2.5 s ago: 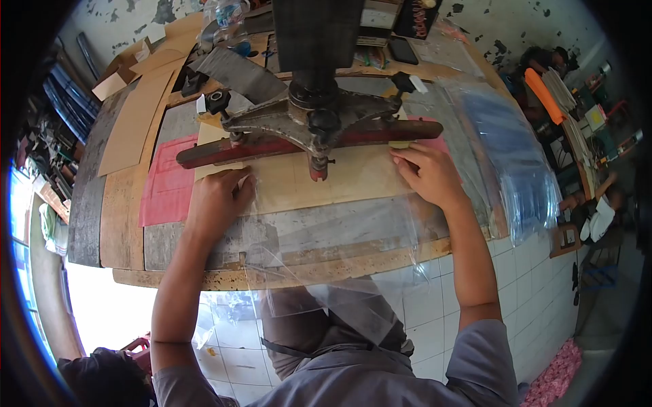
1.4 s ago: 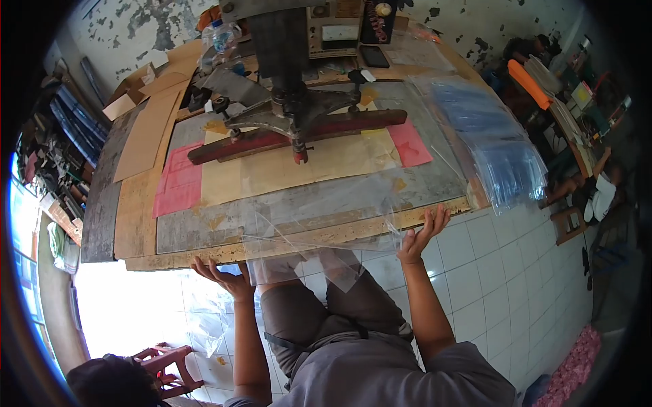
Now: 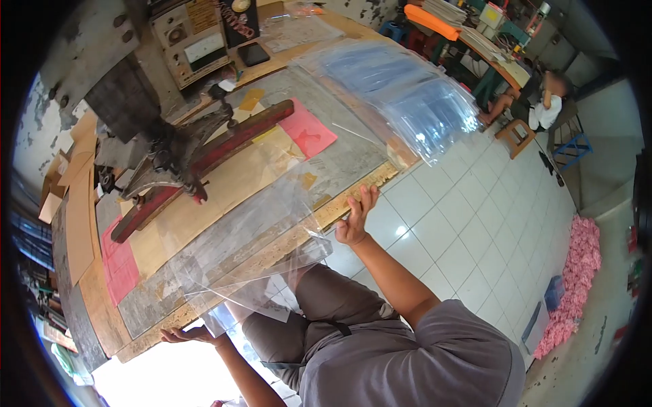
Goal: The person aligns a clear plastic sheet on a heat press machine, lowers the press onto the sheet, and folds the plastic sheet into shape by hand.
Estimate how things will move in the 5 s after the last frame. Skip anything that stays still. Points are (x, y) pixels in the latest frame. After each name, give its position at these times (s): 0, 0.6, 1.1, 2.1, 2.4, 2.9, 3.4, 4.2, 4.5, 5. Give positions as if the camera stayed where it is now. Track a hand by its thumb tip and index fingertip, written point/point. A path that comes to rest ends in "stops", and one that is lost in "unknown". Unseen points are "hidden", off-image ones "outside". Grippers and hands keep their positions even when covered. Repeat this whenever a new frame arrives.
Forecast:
left hand: (204, 306)/(171, 327) (199, 305)/(173, 328) (197, 308)/(173, 327) (198, 307)/(173, 328) (198, 307)/(173, 327) (197, 308)/(172, 327) (196, 312)/(172, 325) (154, 280)/(144, 270) (162, 274)/(148, 258) (172, 278)/(163, 263)

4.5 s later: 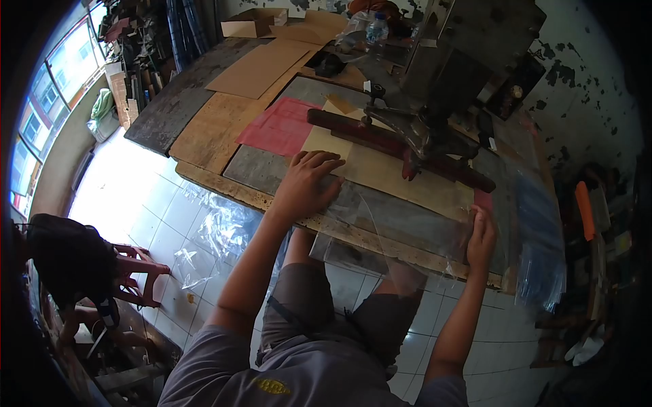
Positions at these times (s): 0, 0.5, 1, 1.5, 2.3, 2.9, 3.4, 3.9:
clear plastic sheet: (397, 218) (397, 222) (402, 255) (395, 248) stops
left hand: (338, 180)/(342, 161) (341, 191)/(343, 175) (355, 208)/(353, 182) (340, 194)/(332, 169) stops
right hand: (481, 212)/(475, 208) (469, 223)/(475, 210) (471, 260)/(480, 247) (472, 258)/(478, 246) stops

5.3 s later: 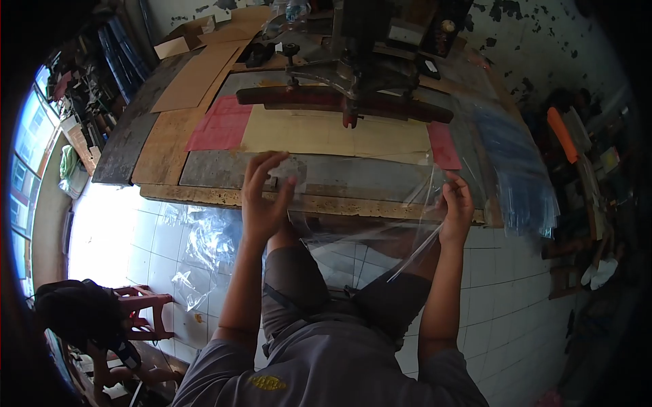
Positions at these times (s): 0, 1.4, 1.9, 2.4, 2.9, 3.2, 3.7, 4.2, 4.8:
clear plastic sheet: (365, 212) (366, 248) (379, 260) (366, 261) (368, 251) (358, 260) (359, 275) (365, 264) (371, 268)
left hand: (292, 177)/(287, 157) (378, 270)/(379, 262) (356, 285)/(344, 274) (352, 277)/(334, 264) (383, 260)/(380, 248) (382, 263)/(379, 251) (385, 255)/(380, 243) (379, 252)/(379, 241) (373, 250)/(364, 244)
right hand: (447, 185)/(448, 174) (407, 247)/(406, 231) (403, 262)/(404, 247) (388, 273)/(387, 254) (377, 277)/(391, 232) (376, 270)/(388, 240) (384, 266)/(392, 240) (387, 251)/(395, 239) (402, 237)/(404, 232)

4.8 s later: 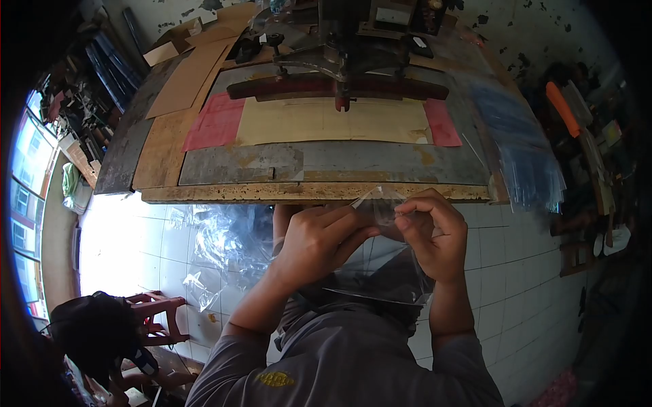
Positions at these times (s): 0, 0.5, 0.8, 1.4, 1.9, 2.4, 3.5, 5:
clear plastic sheet: (373, 251) (374, 246) (373, 239) (360, 206) (352, 200) (350, 200) (349, 203) (346, 206)
left hand: (373, 233)/(363, 227) (376, 231)/(369, 225) (370, 229)/(354, 223) (293, 145)/(286, 122) (299, 154)/(290, 141) (288, 144)/(288, 144) (284, 141)/(287, 143) (280, 142)/(280, 126)
right hand: (403, 217)/(404, 211) (402, 209)/(407, 208) (419, 200)/(420, 198) (431, 135)/(426, 137) (428, 135)/(425, 137) (427, 140)/(422, 140) (423, 146)/(422, 143) (421, 149)/(419, 135)

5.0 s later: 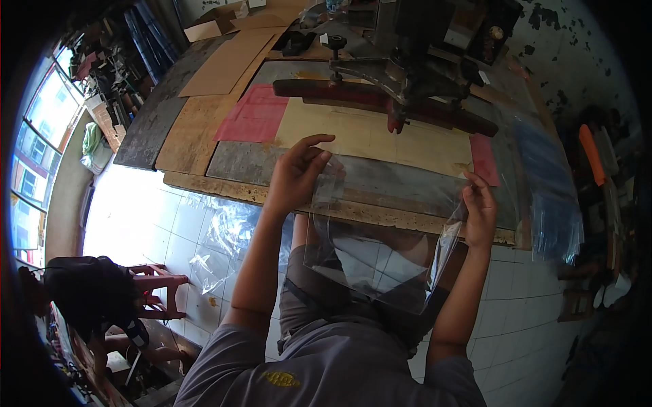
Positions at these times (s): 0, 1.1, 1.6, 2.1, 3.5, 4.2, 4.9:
right hand: (466, 188)/(466, 173) (460, 189)/(458, 176) (453, 207)/(464, 194) (460, 211)/(468, 207) (476, 197)/(472, 194) (479, 195)/(480, 187) (474, 199)/(473, 190)

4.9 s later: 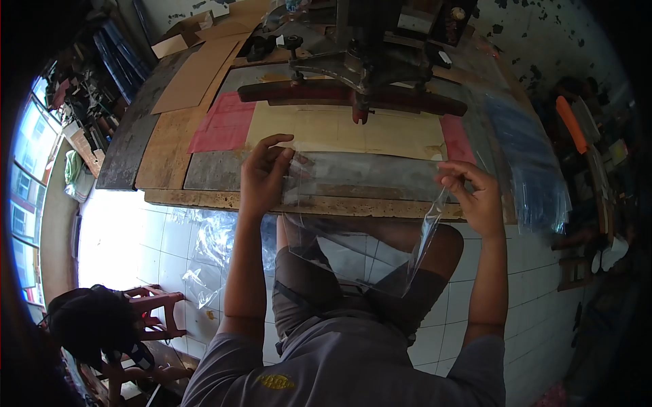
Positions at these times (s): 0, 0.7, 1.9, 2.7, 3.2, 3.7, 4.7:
right hand: (446, 178)/(445, 169) (435, 179)/(435, 173) (443, 173)/(442, 173) (446, 164)/(446, 160) (447, 162)/(449, 156) (448, 161)/(448, 152) (446, 166)/(444, 164)

